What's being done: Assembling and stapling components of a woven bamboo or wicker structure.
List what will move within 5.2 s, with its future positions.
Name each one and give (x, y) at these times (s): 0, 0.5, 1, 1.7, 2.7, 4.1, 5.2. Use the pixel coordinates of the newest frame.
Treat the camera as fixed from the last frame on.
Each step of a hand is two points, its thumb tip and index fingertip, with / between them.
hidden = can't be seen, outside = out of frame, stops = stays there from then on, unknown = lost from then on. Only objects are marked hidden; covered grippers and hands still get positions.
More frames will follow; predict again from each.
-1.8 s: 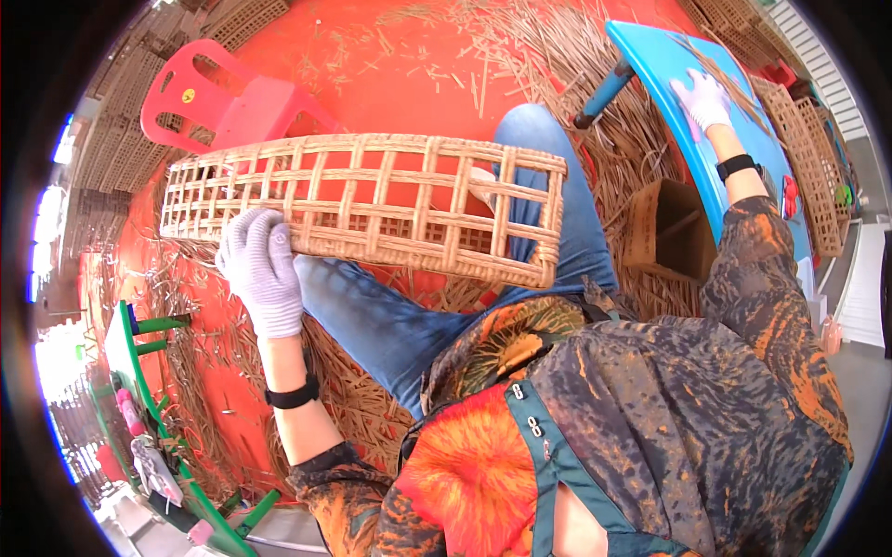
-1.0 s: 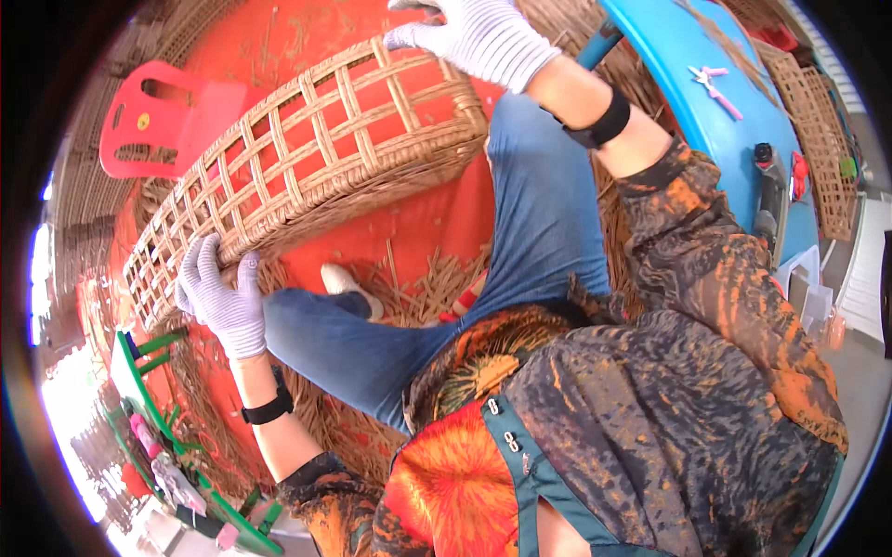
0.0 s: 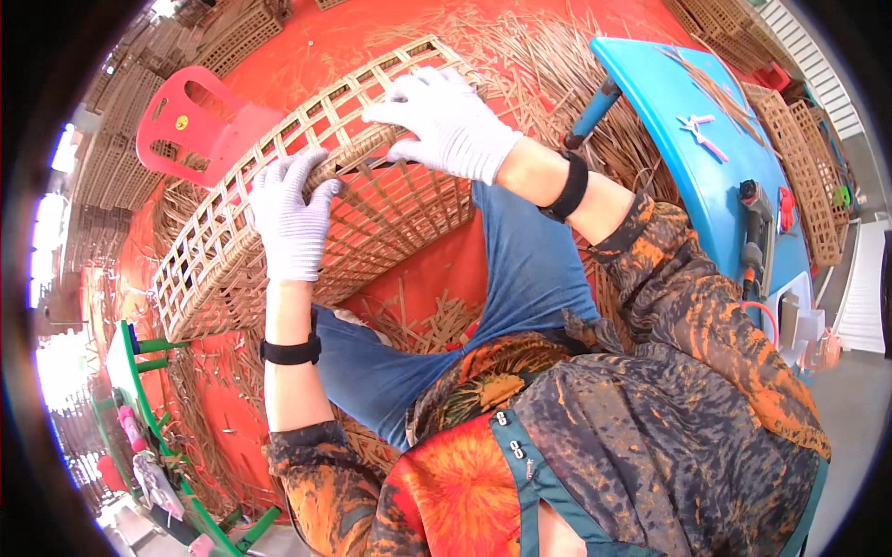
woven wicker basket: (328, 195) (323, 196) (315, 185) (325, 195) (341, 198) (330, 200) (371, 141)
left hand: (330, 187)/(320, 154) (289, 216)/(259, 191) (266, 220)/(242, 206) (278, 221)/(255, 207) (268, 261)/(249, 251) (239, 316)/(223, 319) (344, 175)/(336, 154)
right hand: (395, 139)/(386, 118) (388, 151)/(376, 124) (423, 97)/(416, 61) (315, 178)/(307, 164) (284, 240)/(270, 222) (263, 278)/(240, 271) (491, 62)/(487, 47)

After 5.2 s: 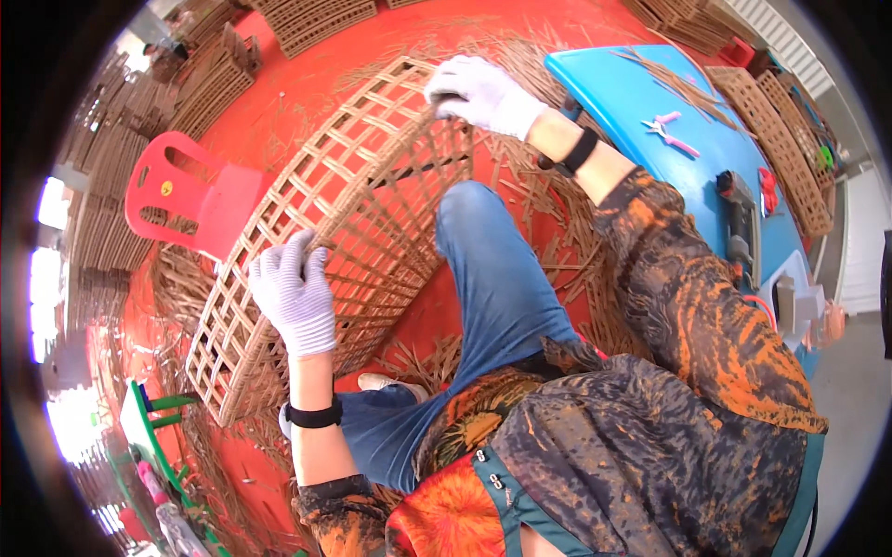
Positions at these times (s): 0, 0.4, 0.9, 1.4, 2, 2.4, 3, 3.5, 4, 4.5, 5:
woven wicker basket: (334, 230) (325, 255) (332, 252) (311, 279) (318, 277) (322, 275) (311, 288) (308, 290) (304, 296) (310, 281) (317, 277)
left hand: (316, 264)/(305, 247) (253, 238)/(241, 225) (258, 231)/(253, 223) (228, 299)/(223, 280) (236, 278)/(230, 280) (236, 277)/(234, 281) (216, 322)/(211, 316) (206, 324)/(207, 313) (202, 350)/(198, 340) (202, 325)/(201, 320) (225, 295)/(223, 280)
right hand: (436, 129)/(429, 114) (358, 127)/(355, 113) (322, 153)/(322, 145) (290, 181)/(288, 167) (259, 243)/(258, 234) (263, 239)/(260, 230) (225, 297)/(227, 287) (225, 294)/(229, 281) (215, 318)/(217, 307) (244, 248)/(247, 226) (247, 263)/(251, 248)

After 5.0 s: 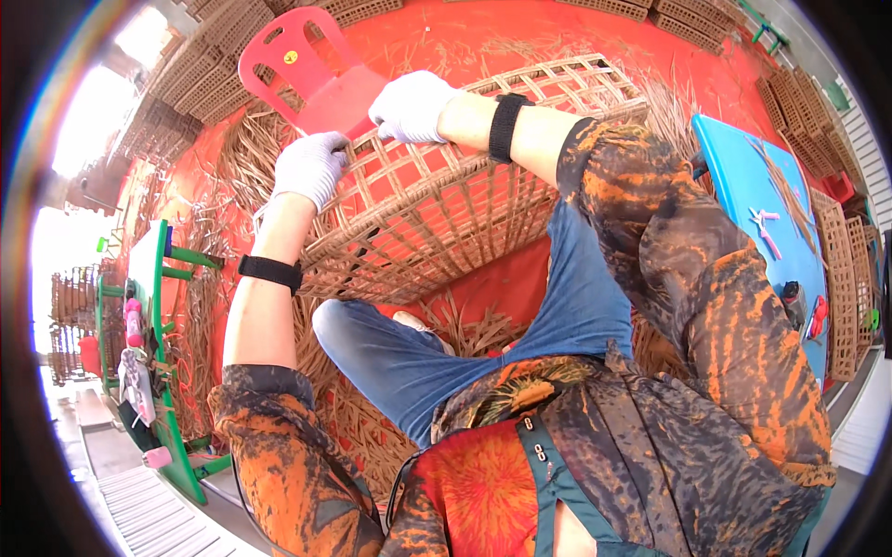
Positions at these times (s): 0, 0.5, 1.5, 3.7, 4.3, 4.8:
woven wicker basket: (443, 184) (443, 184) (483, 157) (450, 191) (440, 202) (438, 206)
left hand: (340, 156)/(342, 144) (340, 159)/(343, 147) (416, 118)/(424, 96) (480, 152)/(487, 125) (352, 224)/(356, 189) (357, 221)/(367, 194)
right hand: (384, 136)/(393, 126) (411, 92)/(417, 88) (554, 57)/(549, 54) (559, 134)/(535, 107) (400, 200)/(378, 183) (414, 194)/(400, 177)

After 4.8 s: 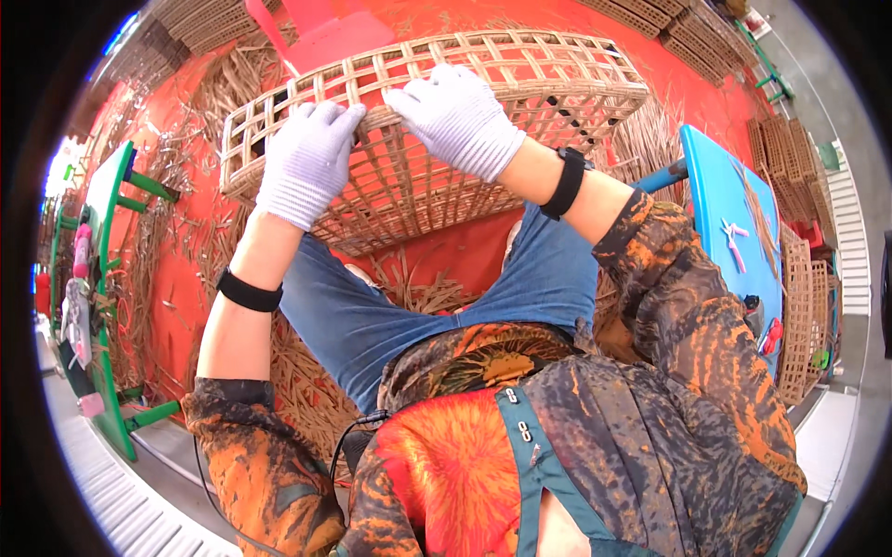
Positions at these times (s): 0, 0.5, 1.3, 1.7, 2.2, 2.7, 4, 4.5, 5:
woven wicker basket: (432, 139) (426, 132) (426, 135) (466, 112) (432, 116) (479, 106) (507, 104) (516, 109) (514, 112)
gray pneumatic staple gun: (753, 312) (753, 312) (753, 312) (753, 312) (747, 316) (769, 296) outside outside outside
left hand: (337, 139)/(356, 111) (256, 183)/(264, 138) (272, 180)/(276, 135) (373, 122)/(359, 85) (301, 110)/(291, 84) (357, 129)/(359, 95) (474, 32)/(460, 34) (490, 51)/(481, 62) (487, 53)/(476, 63)
right hand: (408, 122)/(398, 99) (313, 154)/(300, 136) (403, 90)/(398, 70) (717, 176)/(718, 173) (734, 299)/(744, 308) (766, 290)/(769, 302) (638, 34)/(632, 27) (644, 32)/(640, 31) (643, 36)/(639, 38)

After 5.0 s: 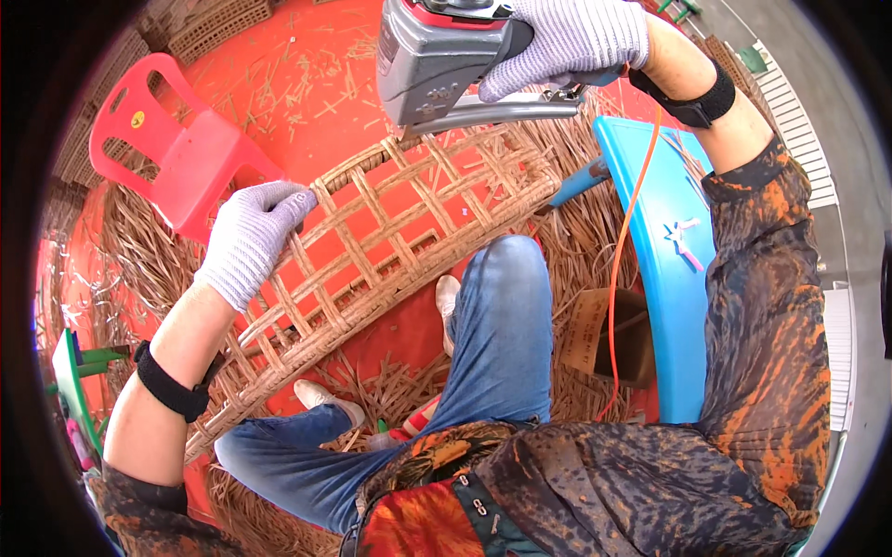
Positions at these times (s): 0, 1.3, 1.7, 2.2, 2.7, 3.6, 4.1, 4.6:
woven wicker basket: (369, 253) (336, 264) (338, 267) (340, 266) (345, 270) (360, 259) stops
gray pneumatic staple gun: (460, 63) (164, 233) (144, 289) (153, 309) (173, 334) (200, 304) (204, 319) (219, 300)
left hand: (306, 198)/(304, 208) (212, 275)/(219, 248) (223, 251)/(222, 244) (231, 257)/(233, 238) (273, 227)/(269, 222) (274, 229)/(271, 215) (281, 227)/(277, 214) (280, 225)/(276, 212)
right hand: (494, 96)/(491, 87) (276, 186)/(290, 148) (219, 236)/(247, 198) (244, 217)/(268, 180) (313, 189)/(333, 151) (312, 196)/(339, 150) (333, 179)/(355, 155) (328, 175)/(344, 156)

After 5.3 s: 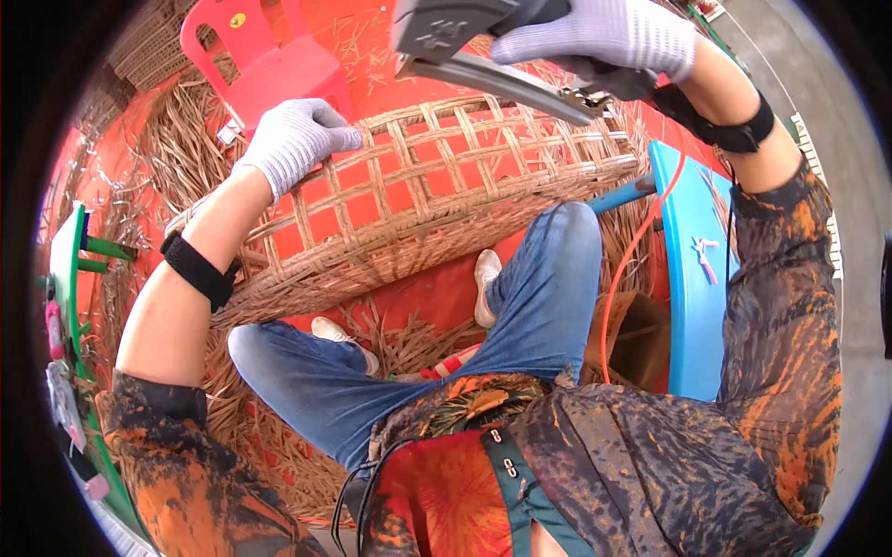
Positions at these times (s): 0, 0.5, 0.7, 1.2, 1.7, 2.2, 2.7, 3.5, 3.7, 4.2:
woven wicker basket: (411, 198) (385, 211) (374, 216) (379, 220) (385, 222) (388, 221) (387, 224) (377, 184) (382, 174) (380, 174)
gray pneumatic staple gun: (474, 39) (482, 100) (447, 127) (367, 160) (344, 172) (352, 168) (345, 168) (452, 220) (411, 252) (398, 261)
left hand: (359, 135)/(341, 132) (280, 188)/(279, 169) (289, 247)/(287, 216) (283, 244)/(269, 216) (299, 238)/(282, 218) (304, 238)/(289, 216) (306, 235)/(293, 208) (286, 217)/(281, 172) (305, 210)/(292, 174) (311, 198)/(299, 173)
right hand: (507, 50)/(505, 50) (512, 133)/(491, 87) (487, 176)/(482, 149) (394, 205)/(418, 180) (366, 215)/(380, 189) (372, 206)/(385, 190) (367, 207)/(394, 184) (483, 238)/(453, 184) (452, 261)/(425, 213) (440, 265)/(406, 230)

